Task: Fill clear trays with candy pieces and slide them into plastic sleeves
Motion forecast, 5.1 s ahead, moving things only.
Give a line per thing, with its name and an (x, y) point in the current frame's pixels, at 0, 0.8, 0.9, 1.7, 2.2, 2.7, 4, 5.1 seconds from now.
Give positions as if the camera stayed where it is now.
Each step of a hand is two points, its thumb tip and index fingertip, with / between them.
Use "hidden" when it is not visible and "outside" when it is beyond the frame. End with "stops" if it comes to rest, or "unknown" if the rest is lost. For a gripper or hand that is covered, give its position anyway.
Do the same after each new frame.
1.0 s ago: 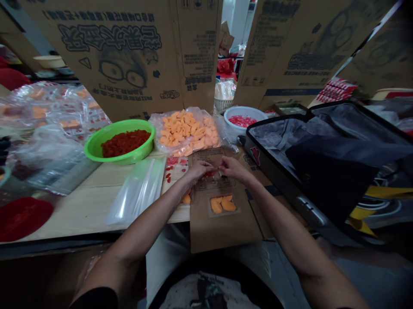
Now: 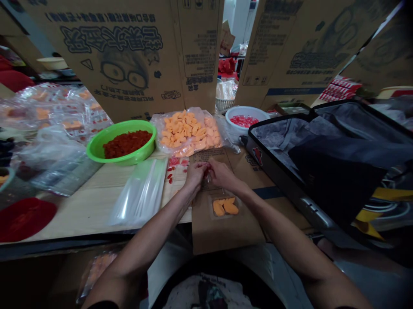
left hand: (209, 166)/(210, 167) (210, 180)/(213, 181) (210, 174)/(212, 176) (210, 174)/(212, 171) (219, 166)/(216, 164) (195, 160)/(193, 161) unknown
right hand: (212, 173)/(208, 169) (226, 179)/(220, 176) (228, 179)/(219, 175) (225, 184)/(213, 180) (216, 165)/(216, 164) (229, 172)/(225, 169) (200, 175)/(193, 173) (195, 173)/(194, 171)

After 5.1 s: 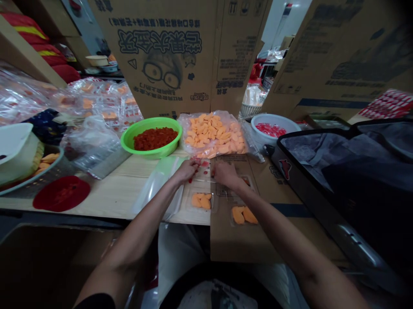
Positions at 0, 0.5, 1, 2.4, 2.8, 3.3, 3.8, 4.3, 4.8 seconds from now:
left hand: (200, 167)/(203, 167) (206, 173)/(208, 173) (203, 168)/(201, 170) (201, 171)/(206, 165) (198, 167)/(200, 168) (199, 170)/(202, 169) (198, 171)/(202, 170) (201, 174)/(200, 176) (201, 176)/(201, 177)
right hand: (216, 175)/(215, 172) (216, 176)/(213, 170) (212, 179)/(207, 173) (216, 182)/(211, 177) (215, 180)/(211, 176) (216, 179)/(212, 175) (217, 179)/(212, 175) (219, 179)/(210, 176) (219, 191)/(213, 189)

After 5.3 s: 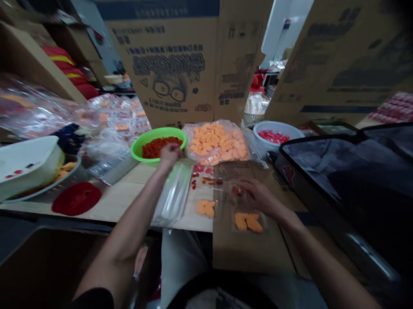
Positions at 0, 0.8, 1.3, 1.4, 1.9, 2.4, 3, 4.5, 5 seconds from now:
clear compartment tray with orange candy: (246, 207) (246, 207) (243, 203) (243, 203) (243, 202) (245, 200) (250, 203) (259, 204) (259, 204)
clear compartment tray with orange candy: (208, 197) (208, 197) (208, 197) (208, 197) (208, 197) (208, 197) (219, 199) (226, 200) (226, 200)
left hand: (184, 156)/(186, 152) (218, 183)/(221, 184) (217, 185)/(220, 185) (217, 185)/(220, 185) (218, 190)/(222, 191) (213, 190)/(219, 189) (221, 225)/(227, 223) (203, 179)/(206, 178) (223, 203)/(224, 198)
right hand: (247, 194)/(234, 187) (259, 208)/(248, 199) (241, 197)/(236, 190) (244, 196)/(237, 189) (238, 192)/(235, 192) (265, 195)/(262, 193) (266, 212)/(269, 217) (217, 171)/(217, 172) (242, 196)/(241, 196)

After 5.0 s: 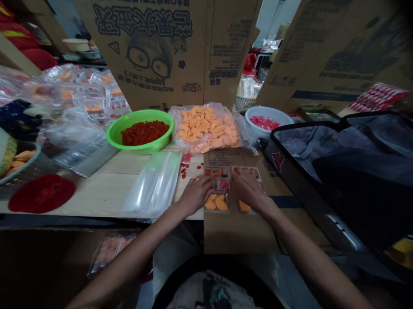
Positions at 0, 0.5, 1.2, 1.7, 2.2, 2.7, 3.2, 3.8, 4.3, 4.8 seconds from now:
small pink candy pieces: hidden hidden hidden (241, 165) (251, 185) stops
left hand: (213, 190)/(215, 184) (194, 171)/(198, 166) (187, 158)/(189, 153) (188, 163)/(189, 163) (191, 157)/(191, 152) (243, 175)/(245, 176) (241, 193)/(242, 193) (252, 208)/(248, 188) (231, 202)/(232, 181) (223, 167)/(225, 164)
right hand: (232, 182)/(231, 182) (204, 167)/(198, 164) unknown

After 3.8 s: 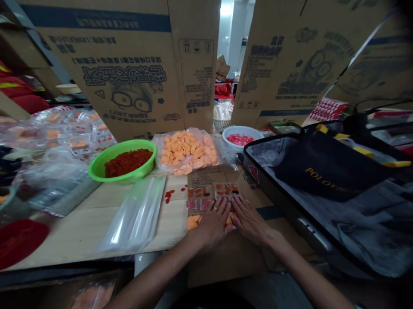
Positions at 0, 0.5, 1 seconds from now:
left hand: (237, 227)/(232, 206) (216, 223)/(215, 201) (202, 188)/(205, 185)
right hand: (232, 216)/(231, 201) (230, 168)/(229, 160) (234, 149)/(233, 145)

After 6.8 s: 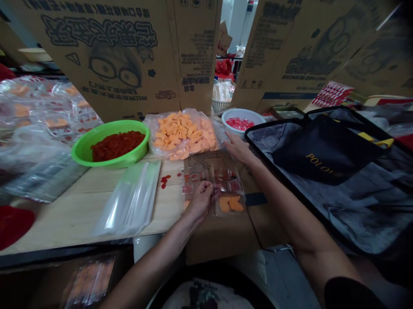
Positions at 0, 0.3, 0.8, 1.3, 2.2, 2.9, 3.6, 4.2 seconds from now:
clear compartment tray with orange candy: (196, 191) (196, 191) (196, 191) (196, 197) (209, 197) (209, 197) (209, 197) (206, 194)
clear plastic tray lid: (197, 187) (198, 191) (195, 191) (196, 195) (208, 195) (208, 195) (208, 195) (206, 192)
clear plastic sleeve: hidden hidden hidden hidden (139, 196) (137, 200) (135, 200) (123, 192)
left hand: (218, 184)/(213, 189) (223, 202)/(223, 190) (224, 218)/(231, 209) (203, 222)/(205, 195) (136, 216)/(134, 213) (130, 224)/(128, 220) (126, 217)/(128, 216) (120, 217)/(133, 204)

